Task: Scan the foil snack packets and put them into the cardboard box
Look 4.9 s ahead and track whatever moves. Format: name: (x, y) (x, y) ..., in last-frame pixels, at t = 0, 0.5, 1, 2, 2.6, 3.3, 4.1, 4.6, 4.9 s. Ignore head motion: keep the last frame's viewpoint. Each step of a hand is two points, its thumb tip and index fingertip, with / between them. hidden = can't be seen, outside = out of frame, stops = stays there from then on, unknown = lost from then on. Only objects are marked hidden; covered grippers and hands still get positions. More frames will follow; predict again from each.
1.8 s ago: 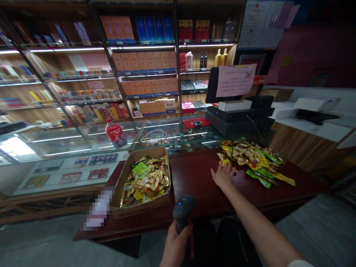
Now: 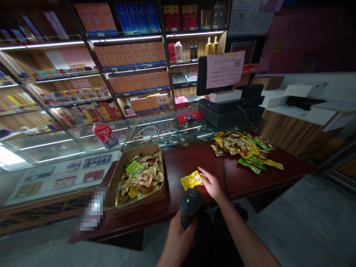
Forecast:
black handheld barcode scanner: (190, 205) (182, 208) (170, 211) (190, 211) (188, 210) (188, 205) (176, 208) (177, 206) (180, 205)
yellow foil snack packet: (191, 180) (189, 172) (155, 159) (155, 159) (155, 159) (155, 159) (155, 159) hidden hidden
gold foil snack packet: (217, 150) (217, 150) (217, 150) (200, 169) (194, 175) (201, 183) (163, 157) hidden hidden
left hand: (198, 217)/(194, 219) (192, 218)/(188, 221) (182, 219)/(178, 225) (198, 229)/(194, 223) (196, 225)/(193, 221) (196, 217)/(192, 215) (186, 218)/(182, 221) (188, 216)/(182, 220) (190, 215)/(185, 220)
right hand: (200, 176)/(198, 168) (197, 168)/(196, 161) (172, 154)/(171, 148) (202, 177)/(204, 169) (199, 178)/(199, 170) (205, 177)/(204, 165) (171, 154)/(171, 148) (213, 147)/(214, 139) (219, 150)/(215, 147)

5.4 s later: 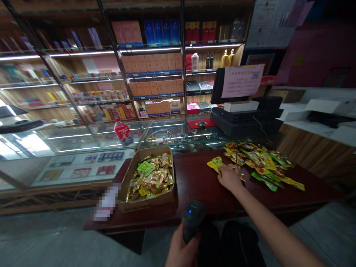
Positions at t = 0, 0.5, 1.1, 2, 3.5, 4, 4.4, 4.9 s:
black handheld barcode scanner: (192, 217) (188, 217) (187, 212) (185, 208) (187, 212) (189, 211) (187, 209) (185, 211)
yellow foil snack packet: (214, 166) (209, 164) (196, 183) (199, 185) (156, 158) stops
left hand: (202, 232)/(196, 233) (197, 232)/(192, 233) (197, 227)/(193, 227) (196, 218)/(191, 223) (198, 226)/(193, 230) (200, 223)/(196, 229) (197, 219)/(192, 225) (196, 223)/(191, 229)
right hand: (221, 174)/(217, 168) (216, 168)/(212, 165) (204, 185)/(204, 179) (205, 181)/(205, 173) unknown

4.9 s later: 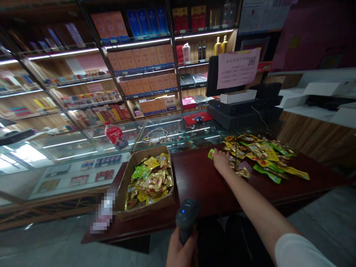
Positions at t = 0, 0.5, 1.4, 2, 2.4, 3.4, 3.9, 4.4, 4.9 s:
black handheld barcode scanner: (187, 216) (190, 219) (192, 218) (186, 221) (193, 220) (186, 208) (184, 209) (179, 218) (185, 218)
green foil snack packet: (212, 154) (210, 183) (208, 186) (155, 166) stops
gold foil snack packet: (234, 162) (234, 162) (234, 162) (234, 162) (228, 161) (206, 178) (204, 177) (161, 164) hidden
left hand: (199, 228)/(195, 233) (202, 233)/(198, 236) (203, 234)/(199, 237) (197, 235)/(192, 239) (205, 235)/(199, 240) (197, 219)/(194, 224) (196, 220)/(192, 226) (191, 230)/(188, 232) (196, 232)/(194, 236)
right hand: (215, 156)/(213, 151) (211, 175)/(206, 175) (208, 180)/(204, 176) (179, 157)/(180, 154) (214, 167)/(214, 160) (204, 183)/(210, 169) (206, 182)/(210, 170) (174, 161)/(176, 154) (238, 174)/(231, 167)

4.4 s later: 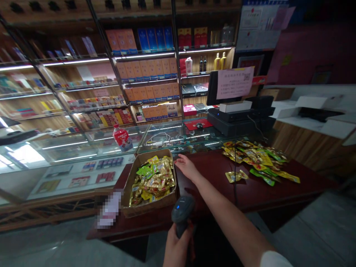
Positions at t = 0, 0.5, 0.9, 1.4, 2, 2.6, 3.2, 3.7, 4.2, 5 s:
black handheld barcode scanner: (182, 212) (188, 214) (189, 215) (190, 215) (187, 210) (186, 214) (185, 214) (189, 215) (192, 216) (200, 211)
gold and yellow foil snack packet: (236, 176) (245, 175) (247, 176) (242, 183) (208, 181) (195, 178) hidden hidden hidden hidden
gold foil snack packet: hidden hidden hidden hidden hidden hidden hidden (220, 162) (215, 180) (214, 186)
left hand: (194, 222)/(191, 226) (198, 225)/(196, 231) (200, 226)/(197, 233) (201, 227)/(198, 233) (200, 222)/(195, 227) (197, 225)/(194, 231) (195, 224)/(192, 231) unknown
right hand: (177, 163)/(180, 156) (236, 177)/(230, 171) (230, 174)/(230, 165) (247, 175)/(250, 174) (216, 182)/(215, 177) (200, 175)/(200, 175) (211, 161)/(215, 157) (219, 169)/(221, 165) (216, 183)/(219, 176) (217, 190)/(216, 175)

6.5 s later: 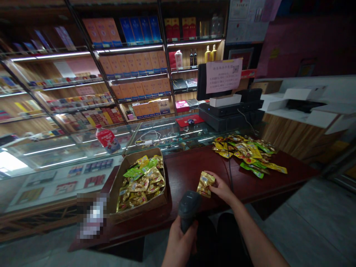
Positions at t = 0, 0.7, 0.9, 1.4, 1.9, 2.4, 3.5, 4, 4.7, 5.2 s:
black handheld barcode scanner: (189, 207) (173, 215) (168, 215) (175, 210) (180, 214) (179, 216) (178, 212) (178, 199) (176, 198) (174, 198)
gold foil snack packet: (206, 184) (167, 166) (136, 162) hidden hidden hidden hidden hidden hidden hidden
gold foil snack packet: hidden hidden hidden (220, 153) (200, 169) (192, 178) (192, 186) (197, 180) (138, 175) hidden
yellow foil snack packet: hidden hidden hidden (224, 164) (224, 164) (224, 164) (224, 164) (224, 164) (224, 164) (201, 171)
left hand: (200, 219)/(194, 223) (183, 226)/(181, 227) (179, 225)/(176, 226) (187, 220)/(184, 224) (191, 227)/(188, 229) (190, 229)/(187, 230) (190, 224)/(186, 232) (185, 209)/(182, 211) (182, 209)/(180, 210) (181, 207)/(180, 209)
right hand: (208, 188)/(204, 173) (168, 167)/(170, 157) (154, 158)/(157, 150) (209, 160)/(219, 153) (203, 172)/(207, 164) (198, 176)/(199, 168) (195, 184)/(194, 175) (200, 178)/(203, 171) (191, 162)/(195, 155) (204, 173)/(202, 167)

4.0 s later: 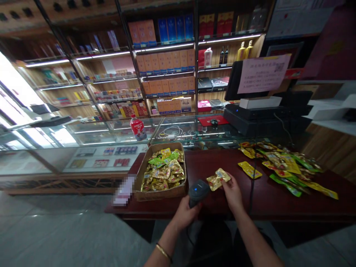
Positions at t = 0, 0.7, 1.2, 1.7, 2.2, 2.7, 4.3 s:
gold foil snack packet: (218, 179) (163, 162) hidden hidden hidden hidden hidden
yellow foil snack packet: (250, 170) (250, 170) (224, 172) (220, 174) (225, 174) (226, 174) (178, 148)
left hand: (206, 203)/(201, 205) (202, 202)/(198, 203) (201, 200)/(198, 202) stops
right hand: (222, 178)/(224, 172) (213, 160)/(217, 154) (226, 174)/(224, 168) (222, 177)/(222, 172) (224, 177)/(223, 170) (223, 178)/(220, 170) (186, 150)/(186, 146)

